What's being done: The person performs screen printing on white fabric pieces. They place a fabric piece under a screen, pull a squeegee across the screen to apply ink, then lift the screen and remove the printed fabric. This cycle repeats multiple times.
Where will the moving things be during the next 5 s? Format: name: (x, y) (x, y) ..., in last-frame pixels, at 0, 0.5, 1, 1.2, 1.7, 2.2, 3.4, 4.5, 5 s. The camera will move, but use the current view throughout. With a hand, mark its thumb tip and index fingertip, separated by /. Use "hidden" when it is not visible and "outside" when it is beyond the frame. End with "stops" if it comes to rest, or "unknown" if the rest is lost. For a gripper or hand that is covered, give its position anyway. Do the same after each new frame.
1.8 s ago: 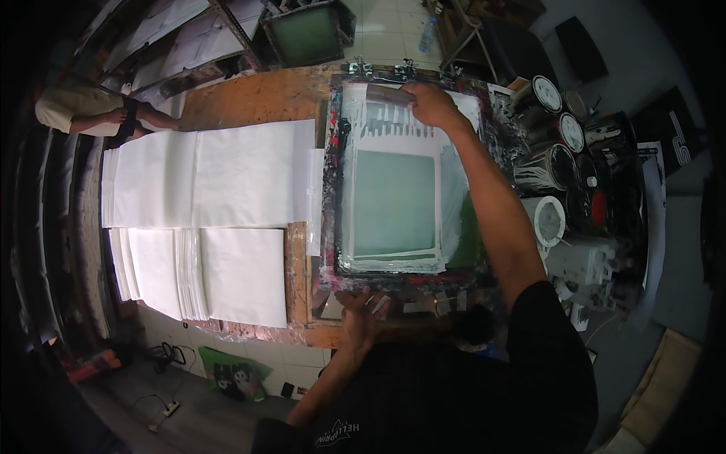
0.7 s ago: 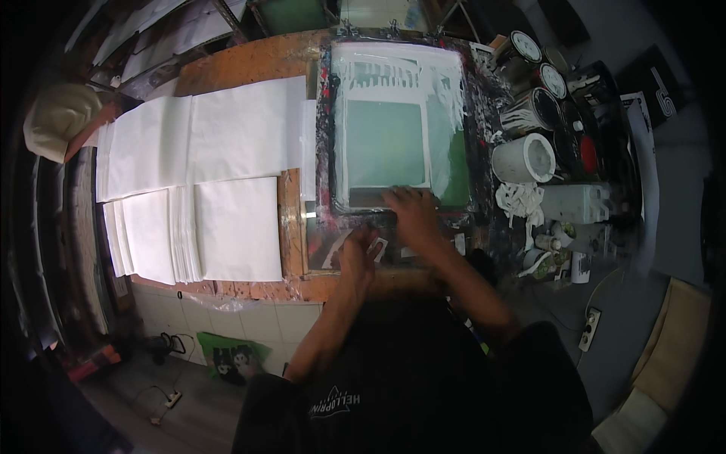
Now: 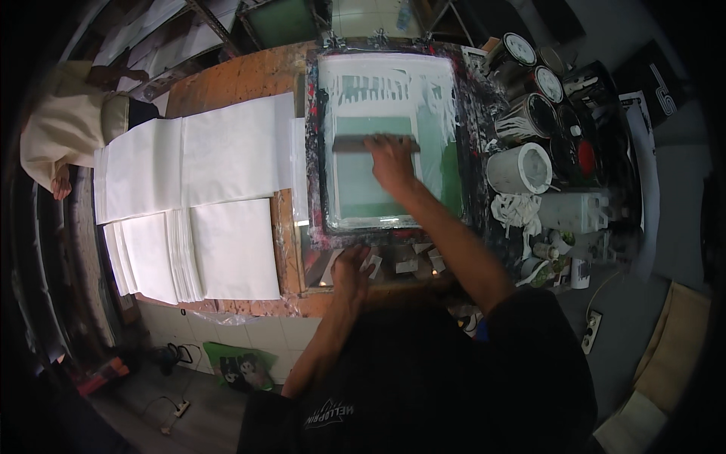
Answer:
wooden squeegee: (375, 144) (382, 223) (377, 72) outside hidden hidden hidden (377, 122) (415, 80)
screen printing frame with green mesh: (389, 142) (392, 138) (352, 90) (340, 18) (401, 14) (390, 29) (416, 22) (401, 106) (391, 136)
white fabric piece: hidden hidden (365, 169) (368, 166) (230, 165) (193, 194) hidden hidden hidden
white fabric piece: hidden hidden hidden hidden (379, 161) (375, 168) (376, 161) (371, 191) hidden
left hand: (348, 246)/(356, 243) (352, 255)/(351, 249) (316, 169)/(313, 161) (316, 176)/(311, 170) (171, 189)/(162, 187) (437, 203)/(426, 195) (427, 202)/(421, 182) (380, 217)/(345, 180) (350, 247)/(356, 245)
right hand: (382, 155)/(367, 141) (394, 238)/(382, 220) (387, 79)/(424, 80) outside outside outside outside (366, 131)/(414, 114) (427, 93)/(415, 76)

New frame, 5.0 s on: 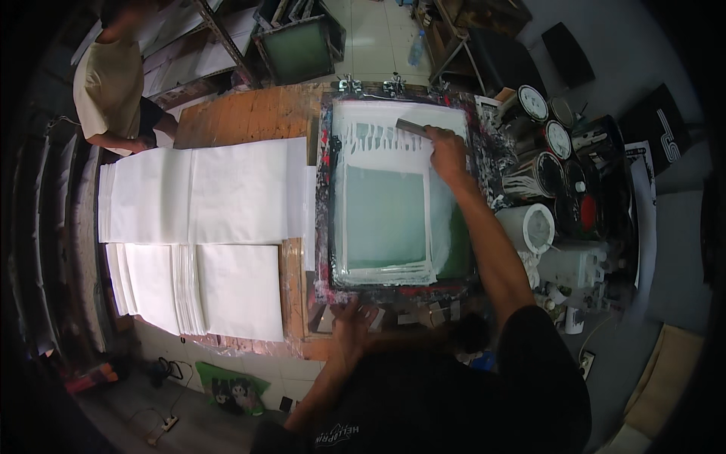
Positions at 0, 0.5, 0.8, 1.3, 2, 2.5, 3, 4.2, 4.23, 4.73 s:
wooden squeegee: (425, 133) (392, 124) (394, 205) (387, 274) (382, 162) (390, 124) (391, 279) hidden hidden hidden
screen printing frame with green mesh: (399, 191) (397, 193) (395, 194) (396, 196) (395, 192) (397, 194) (401, 206) (426, 103) (430, 104) (416, 132)
white fabric piece: hidden hidden hidden hidden hidden hidden hidden (232, 219) (229, 219) (200, 293)
left hand: (354, 298)/(359, 295) (355, 307)/(358, 304) (354, 299)/(356, 294) (352, 297)/(357, 288) (350, 298)/(354, 293) (360, 306)/(354, 300) (357, 310)/(353, 298) (156, 229)/(150, 226) (160, 227)/(153, 224) (411, 265)/(413, 247)
right hand: (436, 146)/(426, 128) (401, 132)/(387, 116) (413, 214)/(401, 200) (399, 288)/(386, 267) (390, 173)/(375, 161) (400, 132)/(387, 116) (401, 292)/(399, 277) outside/(469, 22) outside/(469, 21) (394, 14)/(452, 58)

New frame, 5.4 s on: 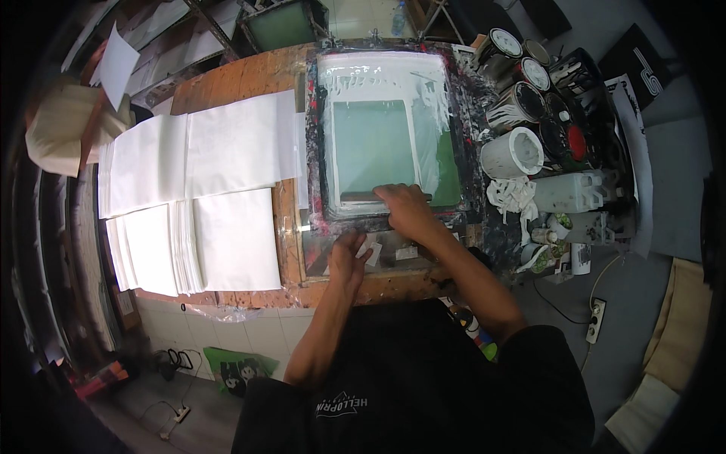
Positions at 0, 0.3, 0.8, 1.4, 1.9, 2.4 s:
wooden squeegee: (385, 196) (383, 211) (373, 110) (376, 68) (385, 193) hidden
screen printing frame with green mesh: (388, 134) (389, 132) (388, 132) (386, 130) (388, 125) (348, 52)
left hand: (350, 233)/(354, 228) (348, 239)/(354, 233) (346, 241)/(349, 238) (354, 246)/(352, 240) (352, 235)/(350, 224) (301, 178)/(291, 186)
right hand: (394, 211)/(378, 194) (390, 228)/(378, 208) (377, 121)/(366, 111) (385, 79)/(375, 66) (392, 210)/(392, 193) (354, 46)/(367, 29)

